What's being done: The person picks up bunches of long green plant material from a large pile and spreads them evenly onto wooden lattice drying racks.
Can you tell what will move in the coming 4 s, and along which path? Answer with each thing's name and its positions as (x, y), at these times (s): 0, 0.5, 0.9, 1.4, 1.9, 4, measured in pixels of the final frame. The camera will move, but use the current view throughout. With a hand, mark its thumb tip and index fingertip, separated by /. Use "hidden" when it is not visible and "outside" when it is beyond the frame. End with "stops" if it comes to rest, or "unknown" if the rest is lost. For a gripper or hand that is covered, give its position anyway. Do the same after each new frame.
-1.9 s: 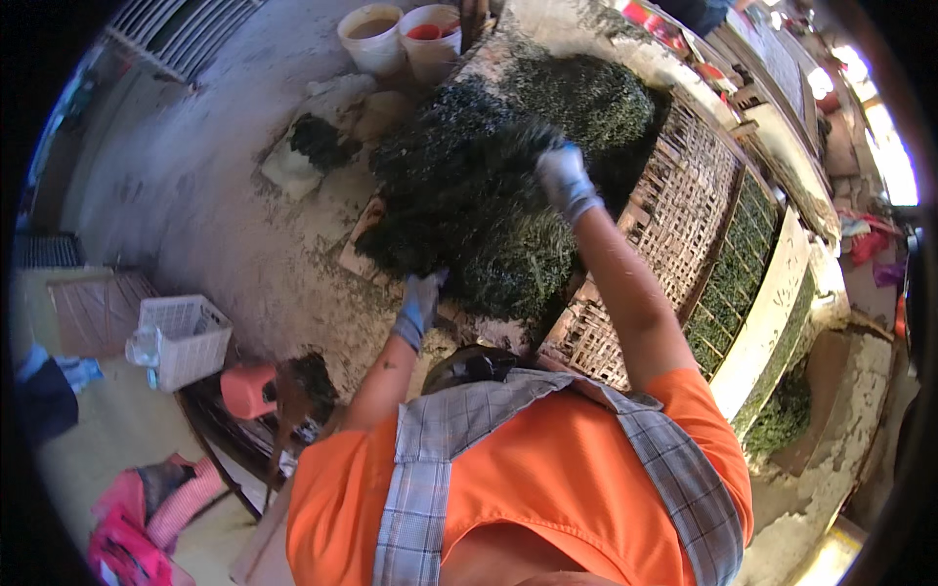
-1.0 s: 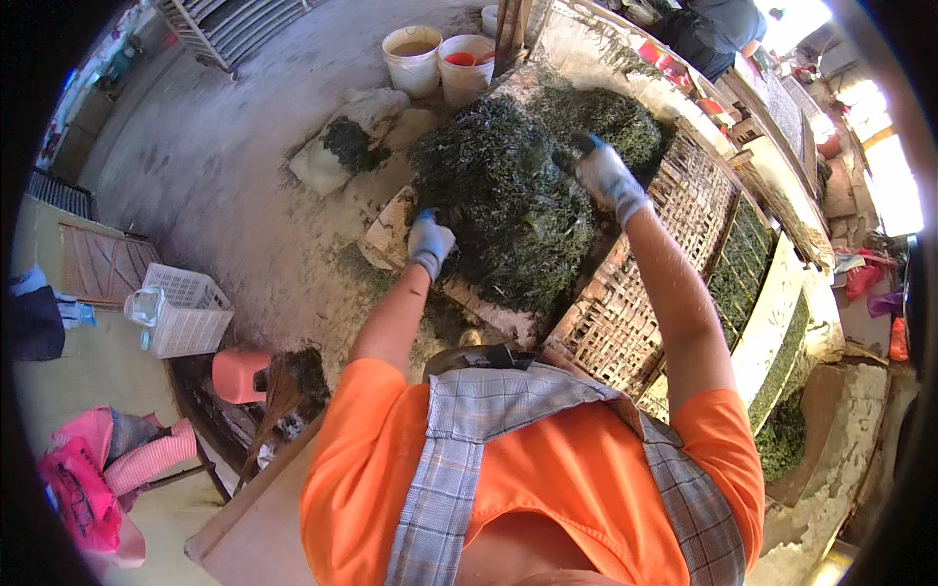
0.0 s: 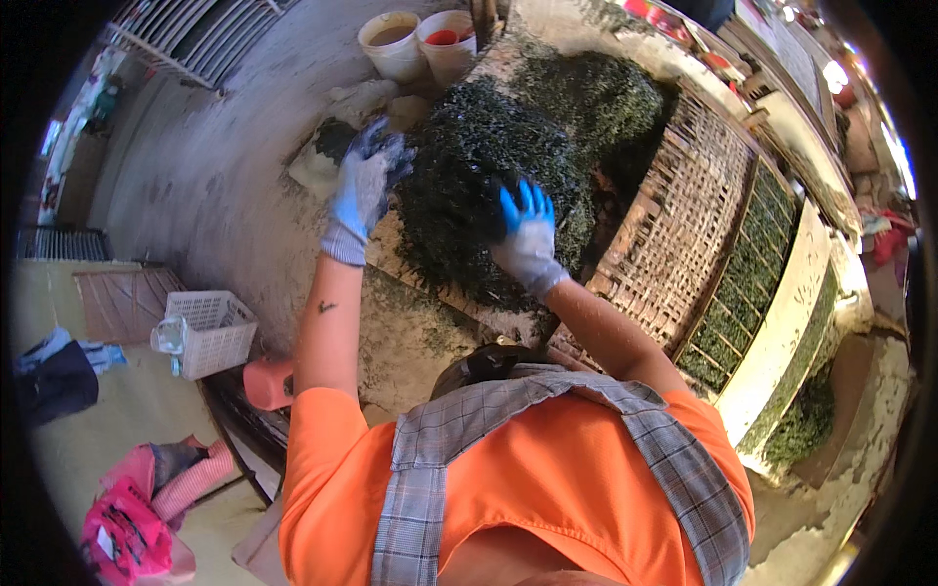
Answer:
bunch of long green strands: hidden (500, 64) (500, 6) (614, 48) hidden (493, 150)
left hand: (392, 143)/(393, 125) (383, 221)/(380, 208) (428, 109)/(443, 78) (419, 102)/(449, 104) (429, 197)/(437, 186) (480, 119)/(515, 118)
right hand: (483, 234)/(501, 182) (501, 53)/(479, 47) outside (648, 51)/(635, 25) (520, 251)/(514, 205) (557, 147)/(546, 131)

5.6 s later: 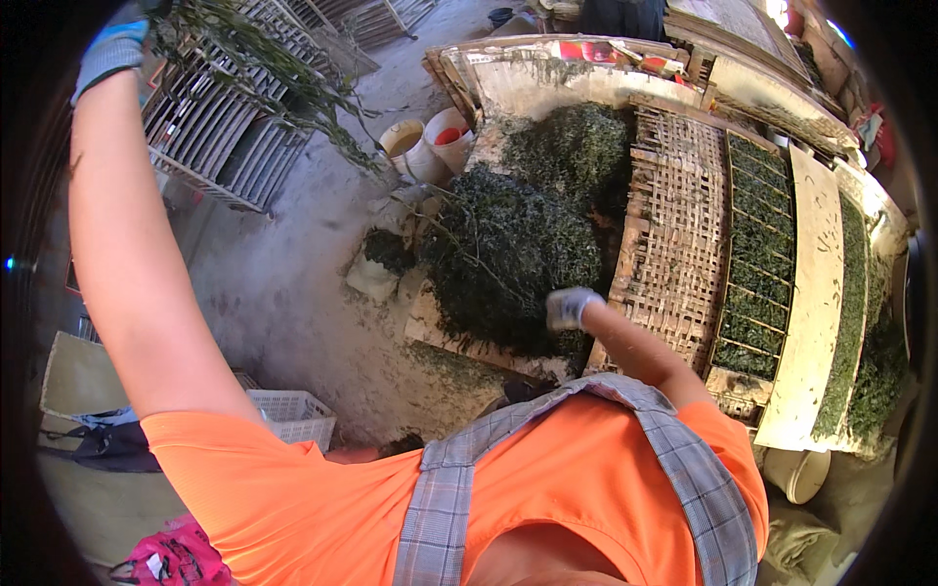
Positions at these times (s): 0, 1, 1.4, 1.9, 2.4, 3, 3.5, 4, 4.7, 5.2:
bunch of long green strands: (256, 66) (374, 190) (442, 163) (435, 193) (460, 235) (779, 393) (744, 408) (712, 405) (728, 427) (713, 433)
right hand: (552, 316)/(555, 318) (519, 186)/(528, 186) (429, 189)/(421, 175) (506, 208)/(512, 205) (574, 284)/(570, 267) (824, 359)/(816, 339) (793, 411)/(797, 404) (718, 409)/(714, 403) (695, 443)/(696, 446) (694, 441)/(697, 442)

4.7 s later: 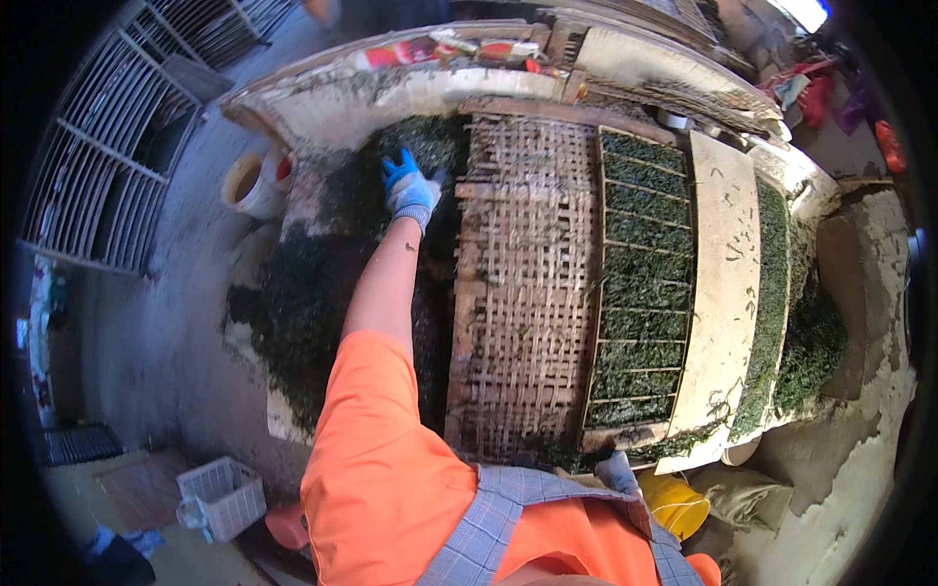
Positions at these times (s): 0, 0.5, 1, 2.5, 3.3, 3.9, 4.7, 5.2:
bunch of long green strands: (630, 450) (613, 462) (621, 450) (627, 440) (636, 447) (648, 452) (607, 446) (601, 449)
left hand: (428, 163)/(408, 151) (407, 173)/(393, 161) (315, 100)/(328, 93) (576, 472)/(575, 449) (617, 459)/(617, 437) (617, 480)/(633, 458) (573, 454)/(578, 441) (601, 467)/(610, 445)
right hand: (596, 470)/(597, 473) (592, 474)/(595, 473) (589, 456)/(592, 456) (610, 474)/(608, 450) (588, 468)/(579, 452) (685, 443)/(690, 430) (643, 458)/(642, 443) (640, 451)/(633, 442)

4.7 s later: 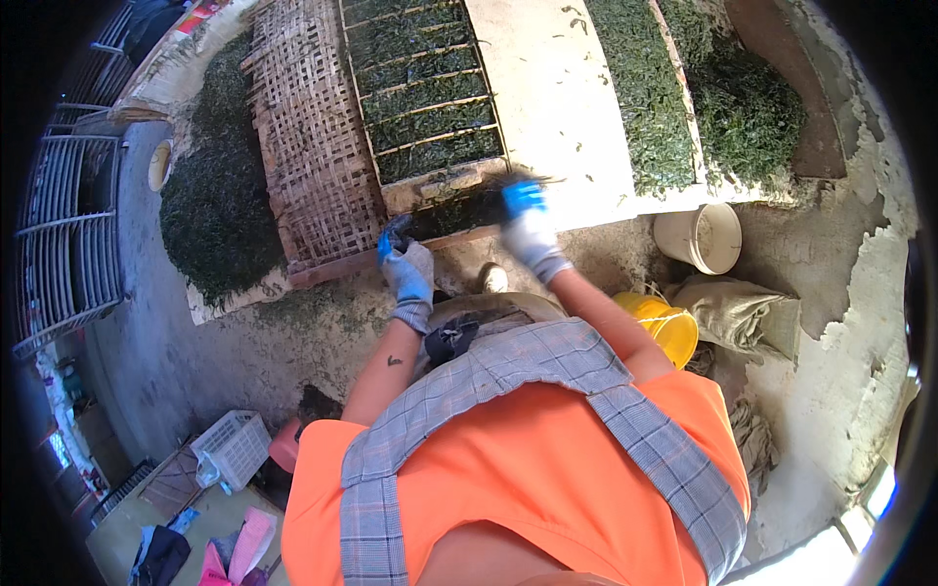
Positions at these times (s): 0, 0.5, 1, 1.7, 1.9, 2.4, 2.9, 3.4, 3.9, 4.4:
small flat wooden block: (444, 185) (444, 185) (444, 185) (444, 185) (439, 185) (433, 179) (439, 189) (458, 174) (555, 135) (555, 135)
left hand: (418, 234)/(416, 217) (465, 246)/(469, 218) (441, 280)/(431, 267) (465, 231)/(471, 223) (447, 236)/(455, 218) (415, 263)/(416, 250) (395, 275)/(398, 260) (449, 253)/(460, 257) (464, 219)/(483, 224) (462, 243)/(475, 232)
right hand: (512, 222)/(508, 206) (488, 206)/(484, 202) (457, 200)/(454, 206) (487, 180)/(491, 168) (472, 184)/(463, 169) (465, 191)/(457, 171) (472, 198)/(466, 181) (479, 181)/(493, 181) (543, 200)/(543, 199) (508, 215)/(498, 219)

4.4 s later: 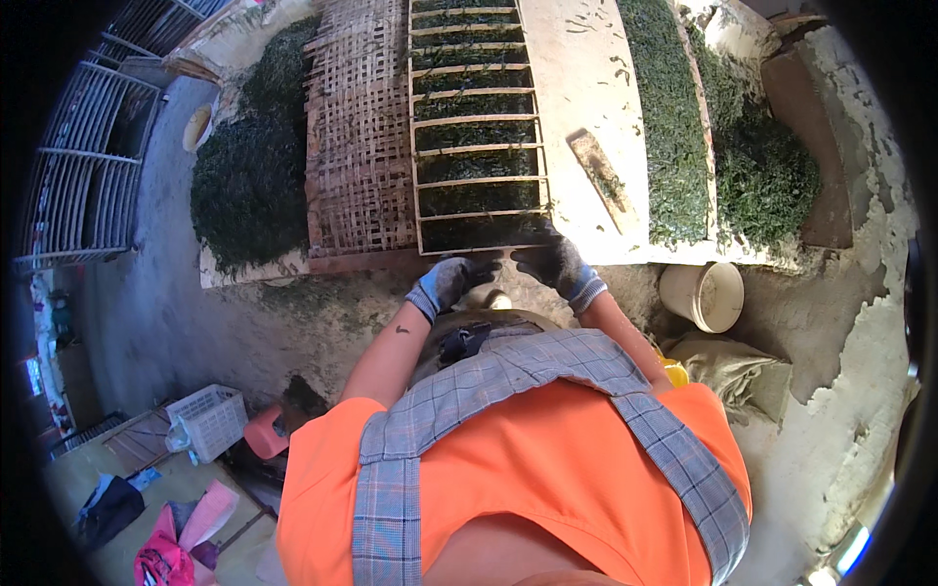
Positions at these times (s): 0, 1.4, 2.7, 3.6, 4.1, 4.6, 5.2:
slatted wooden divider frame: (475, 117) (341, 104) (366, 106) (357, 93) stops
long pale plywood board: (589, 110) (589, 110) (589, 110) (563, 80) (476, 53) (146, 121) (146, 121)
left hand: (482, 260)/(495, 253) (328, 202)/(331, 195) (333, 204)/(330, 197) (484, 142)/(500, 162) (432, 160)/(440, 176) (335, 214)/(339, 208) (239, 291)/(242, 285)
right hand: (530, 241)/(520, 244) (328, 245)/(333, 219) (417, 193)/(416, 179) (635, 208)/(615, 205) (555, 184)/(552, 193) (499, 152)/(504, 154) (284, 159)/(277, 151)

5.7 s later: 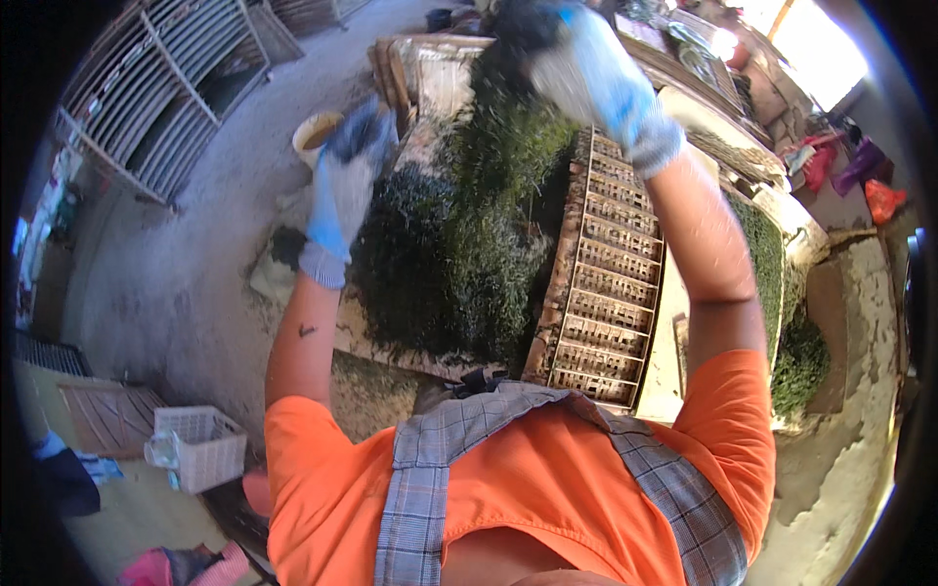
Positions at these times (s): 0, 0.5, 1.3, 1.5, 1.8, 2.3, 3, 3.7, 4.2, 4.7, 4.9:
bunch of long green strands: (510, 132) (495, 133) (478, 116) (431, 50) (403, 24) (397, 63) (450, 159) (458, 167) (482, 60) (725, 132) (667, 218)
left hand: (367, 138)/(379, 116) (443, 196)/(452, 190) (467, 8)/(491, 13) outside unknown
right hand: (544, 66)/(541, 68) (525, 73)/(533, 75) (473, 181)/(460, 133) (446, 186)/(441, 134) (502, 326)/(497, 314) (440, 178)/(436, 169) (451, 161)/(433, 135) (487, 175)/(485, 159) (504, 293)/(505, 287) (735, 161)/(713, 134) (694, 176)/(680, 165)

